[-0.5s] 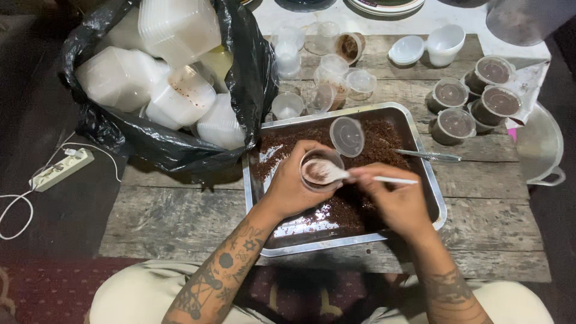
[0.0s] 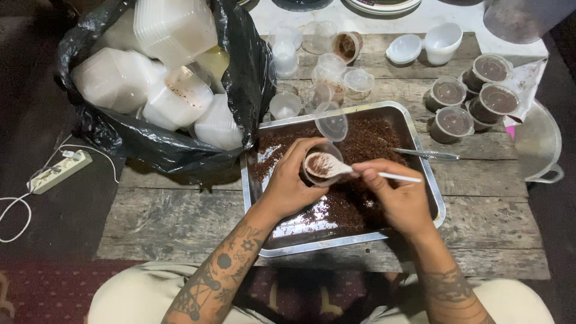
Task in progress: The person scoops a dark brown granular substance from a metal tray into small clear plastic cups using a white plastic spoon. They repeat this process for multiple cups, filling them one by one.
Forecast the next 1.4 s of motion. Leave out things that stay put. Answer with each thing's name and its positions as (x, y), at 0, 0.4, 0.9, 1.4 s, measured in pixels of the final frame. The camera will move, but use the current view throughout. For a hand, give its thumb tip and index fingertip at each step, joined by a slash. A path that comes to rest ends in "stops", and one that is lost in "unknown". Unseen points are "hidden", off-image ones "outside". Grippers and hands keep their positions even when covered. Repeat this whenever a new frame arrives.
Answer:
white plastic spoon: (363, 172) (361, 178) (362, 177) (350, 181)
right hand: (363, 171)/(355, 167) (357, 180)/(349, 177) (355, 178)/(350, 175) (348, 182)/(343, 179)

